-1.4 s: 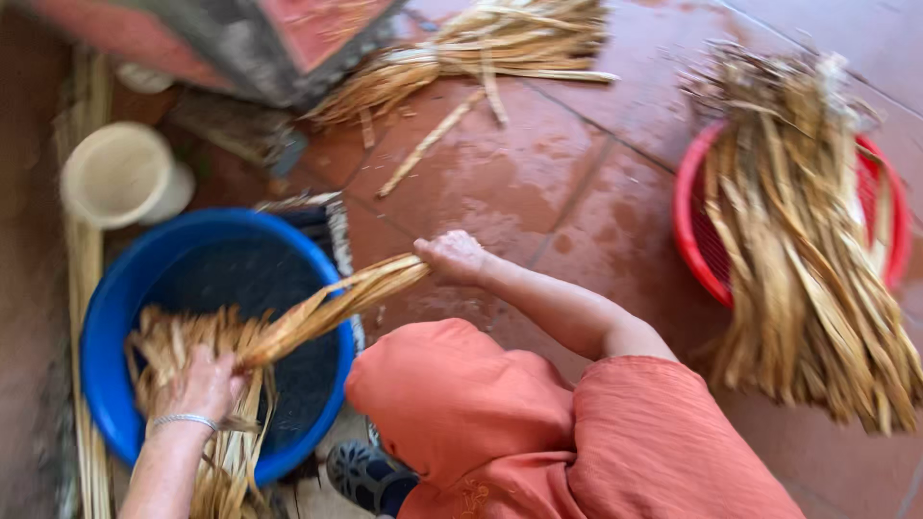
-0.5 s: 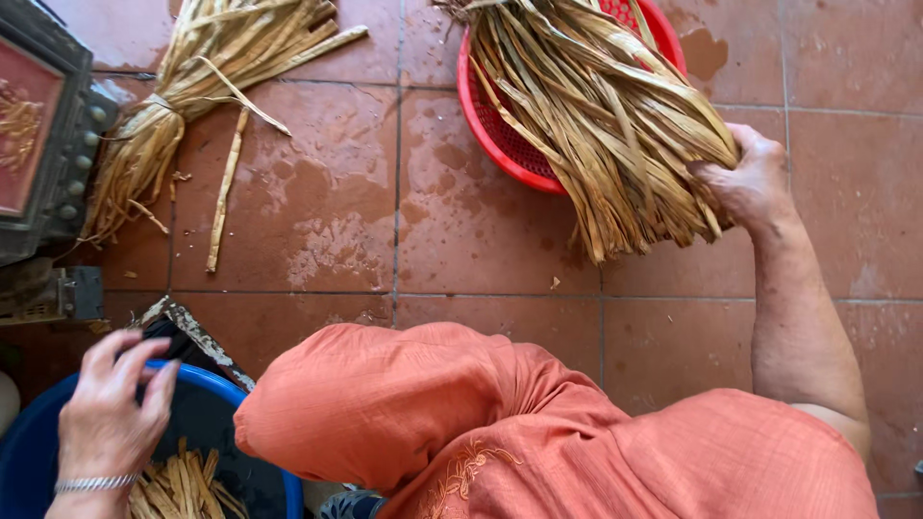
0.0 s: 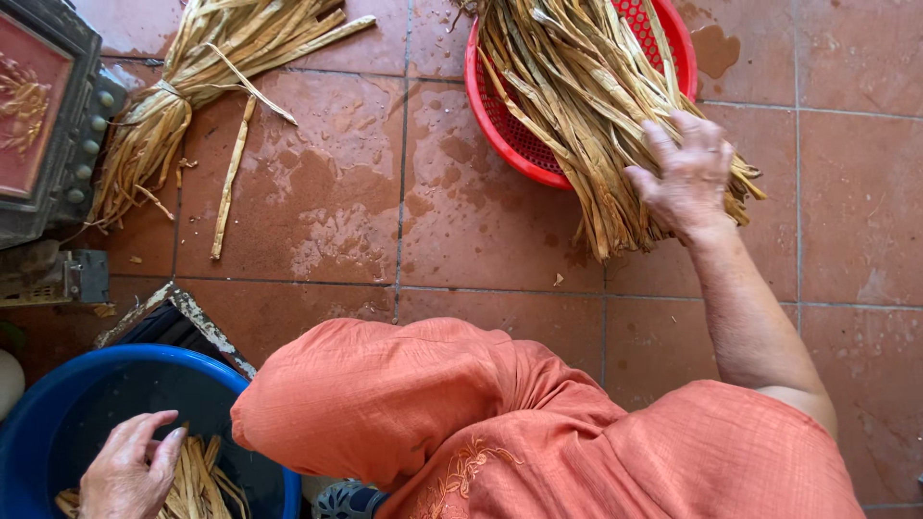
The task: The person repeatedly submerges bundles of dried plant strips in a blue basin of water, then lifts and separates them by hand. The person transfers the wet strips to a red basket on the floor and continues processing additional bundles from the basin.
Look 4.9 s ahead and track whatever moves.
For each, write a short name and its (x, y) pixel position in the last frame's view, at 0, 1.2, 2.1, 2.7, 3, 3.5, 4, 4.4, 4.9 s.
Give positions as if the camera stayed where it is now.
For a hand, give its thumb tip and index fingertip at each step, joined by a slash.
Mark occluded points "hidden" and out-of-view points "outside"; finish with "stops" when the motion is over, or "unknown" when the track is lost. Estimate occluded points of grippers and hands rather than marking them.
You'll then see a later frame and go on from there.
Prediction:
loose pile of tan plant strips: (195, 487) (195, 487) (195, 487) (195, 487) (195, 487) (176, 502) (200, 502) (199, 508) (177, 517)
left hand: (183, 436)/(171, 415) outside (255, 499)/(252, 501) (220, 507)/outside outside outside (260, 490)/(205, 509) (217, 439)/(208, 440) (203, 427)/(202, 429)
right hand: (630, 174)/(653, 127) (268, 210)/(249, 199) (185, 324)/(165, 310) (21, 443)/(9, 431) outside outside (192, 403)/(191, 401) (224, 406)/(213, 408) (123, 402)/(126, 426)

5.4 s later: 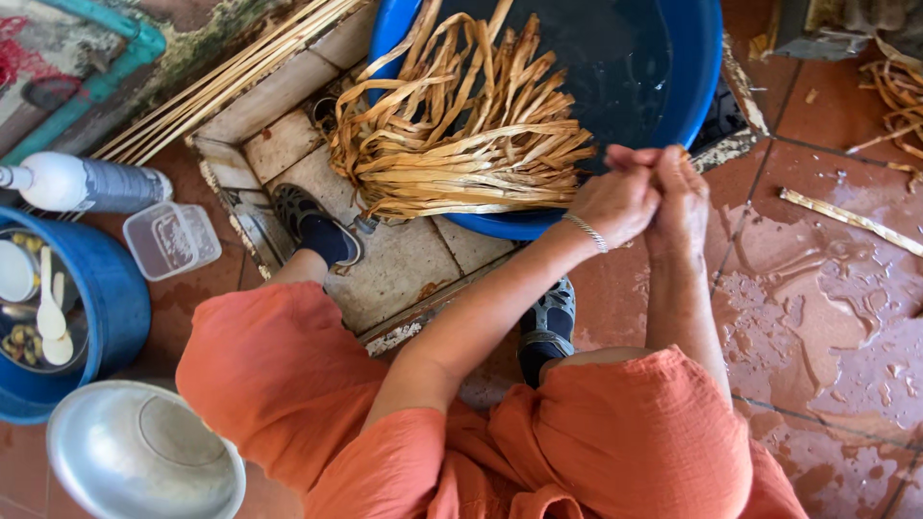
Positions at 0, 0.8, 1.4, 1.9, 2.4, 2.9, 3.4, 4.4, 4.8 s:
bundle of tan plant strips: (642, 170) (638, 223) (643, 223) (614, 212) (590, 186) (610, 183) (627, 197) (664, 200) (677, 219)
left hand: (653, 182)/(642, 186) (564, 268)/(553, 267) (462, 291)/(454, 288) (505, 206)/(507, 191) (568, 201)/(565, 201) (612, 176)/(610, 179) (613, 209)/(602, 224) (461, 274)/(462, 265) (526, 188)/(525, 180)
right hand: (676, 147)/(645, 158) (804, 143)/(796, 135) (861, 152)/(848, 142) (761, 148)/(735, 147) (635, 151)/(617, 152) (634, 156)/(608, 153) (683, 145)/(668, 141) unknown

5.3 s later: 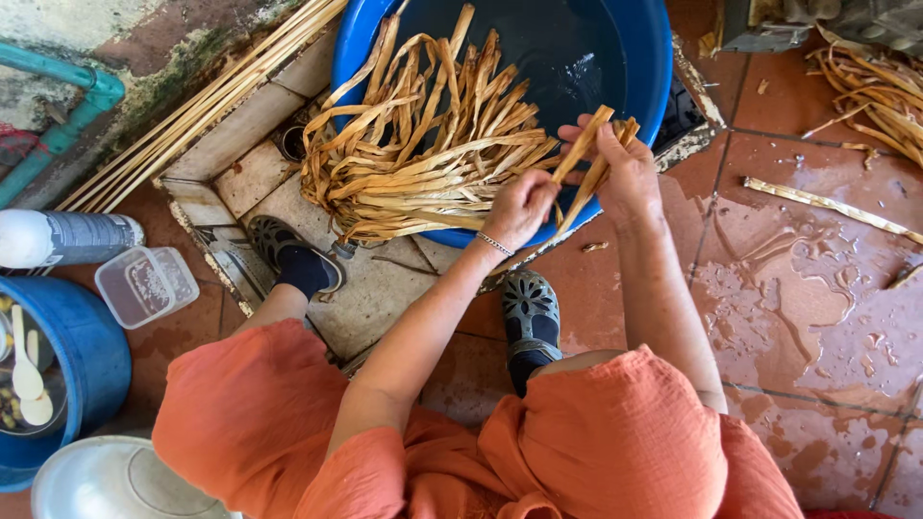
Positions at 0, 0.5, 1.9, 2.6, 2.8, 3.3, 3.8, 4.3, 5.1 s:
bundle of tan plant strips: (580, 195) (580, 165) (614, 189) (552, 235) (553, 222) (566, 215) (591, 198) (618, 203) (611, 225)
left hand: (559, 185)/(560, 191) (576, 168)/(573, 191) (423, 271)/(415, 280) (484, 158)/(479, 153) (517, 193)/(510, 199) (573, 171)/(566, 176) (588, 211)/(574, 213) (519, 267)/(513, 266) (476, 216)/(479, 199)
right hand: (610, 126)/(590, 124) (600, 128)/(587, 130) (884, 67)/(860, 65) (582, 145)/(567, 156) (579, 151)/(564, 156) (583, 159)/(570, 156) (650, 144)/(644, 146) (768, 129)/(756, 125) (699, 116)/(692, 132)

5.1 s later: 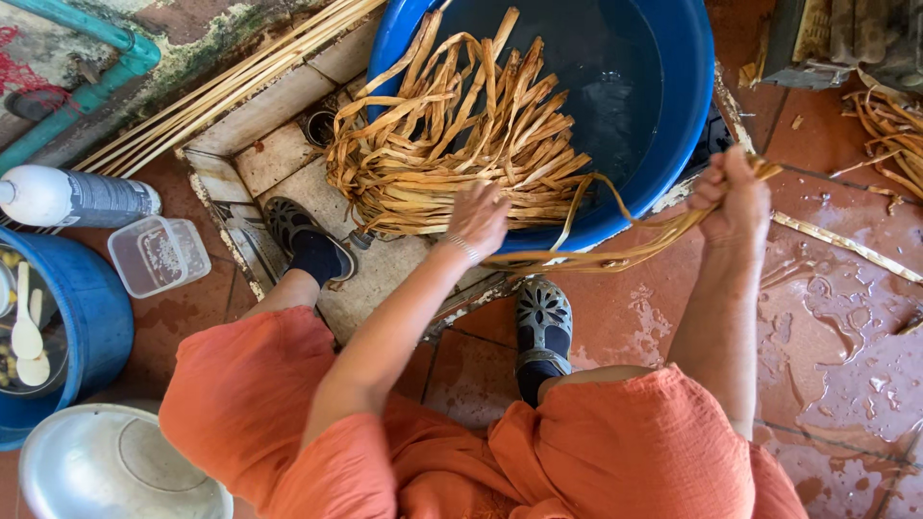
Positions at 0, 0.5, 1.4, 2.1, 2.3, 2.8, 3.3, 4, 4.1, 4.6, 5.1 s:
bundle of tan plant strips: (635, 245) (584, 240) (614, 219) (682, 237) (679, 253) (585, 247) (581, 247) (594, 209) (620, 206) (657, 218) (668, 208)
left hand: (498, 222)/(502, 205) (561, 213)/(565, 192) (584, 248)/(574, 247) (492, 220)/(498, 204) (509, 205)/(510, 194) (544, 215)/(540, 215) (550, 225)/(551, 216) (604, 204)/(586, 209) (612, 213)/(595, 211) (578, 263)/(567, 255) (454, 271)/(450, 269)
right hand: (735, 148)/(726, 163) (620, 171)/(608, 172) (716, 168)/(708, 167) (877, 147)/(842, 169) (773, 143)/(763, 163) (609, 165)/(593, 162) (607, 177)/(582, 180) (623, 168)/(614, 173) (644, 169)/(635, 172) (795, 156)/(800, 165) (887, 131)/(868, 129)

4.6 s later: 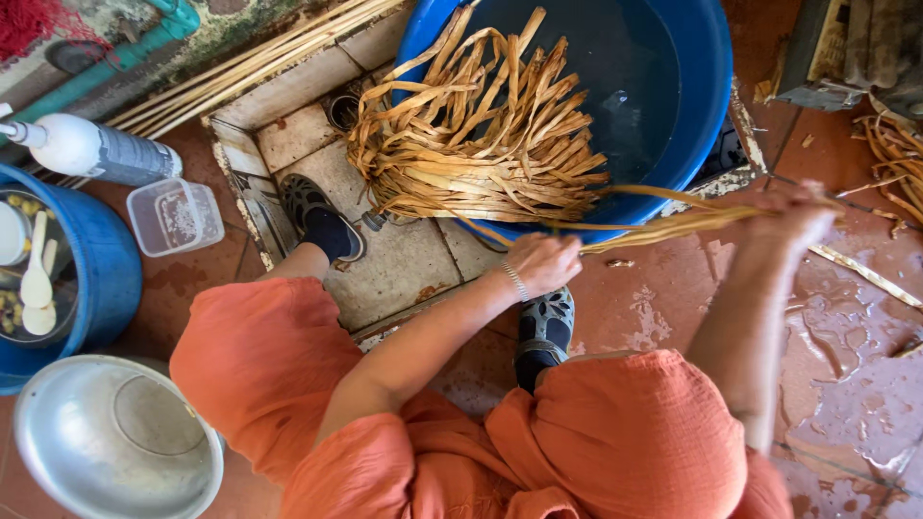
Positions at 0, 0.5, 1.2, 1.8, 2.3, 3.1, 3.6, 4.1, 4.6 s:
bundle of tan plant strips: (663, 223) (675, 214) (622, 239) (585, 235) (587, 240) (644, 231) (671, 220) (668, 261) (587, 244)
left hand: (582, 262)/(573, 254) (460, 261)/(456, 259) (534, 157)/(533, 144) (539, 238)/(552, 220) (595, 193)/(590, 199) (572, 261)/(560, 262) (461, 254)/(464, 242) (528, 205)/(529, 195) (587, 193)/(589, 193)
right hand: (803, 174)/(807, 182) (893, 156)/(875, 153) (656, 161)/(644, 169) (605, 172)/(594, 171) (608, 179)/(588, 175) (773, 190)/(765, 189) (828, 156)/(804, 161) (728, 169)/(739, 174) (602, 182)/(595, 183)

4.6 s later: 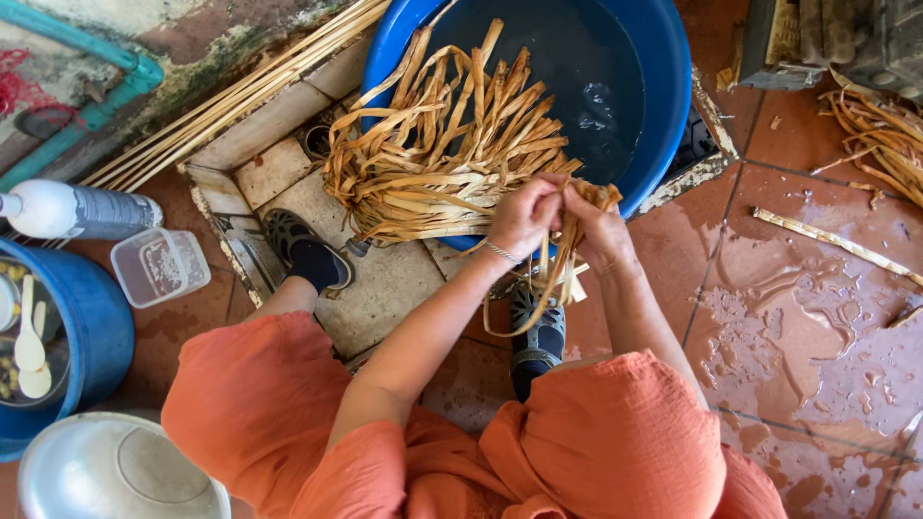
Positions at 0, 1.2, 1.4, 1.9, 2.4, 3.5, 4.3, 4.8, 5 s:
bundle of tan plant strips: (565, 245) (680, 230) (649, 238) (578, 241) (585, 232) (660, 215) (628, 232) (595, 227) (597, 225)
left hand: (559, 195)/(562, 195) (465, 242)/(472, 227) (509, 195)/(512, 175) (549, 201)/(555, 182) (594, 187)/(588, 183) (498, 265)/(491, 269) (514, 185)/(516, 178) (564, 215)/(561, 208) (593, 197)/(589, 194)
right hand: (572, 183)/(565, 184) (803, 172)/(792, 178) (718, 158)/(706, 174) (601, 176)/(586, 179) (602, 169)/(590, 165) (832, 165)/(820, 166) (665, 148)/(669, 161) (614, 160)/(609, 158) (608, 163)/(602, 154)

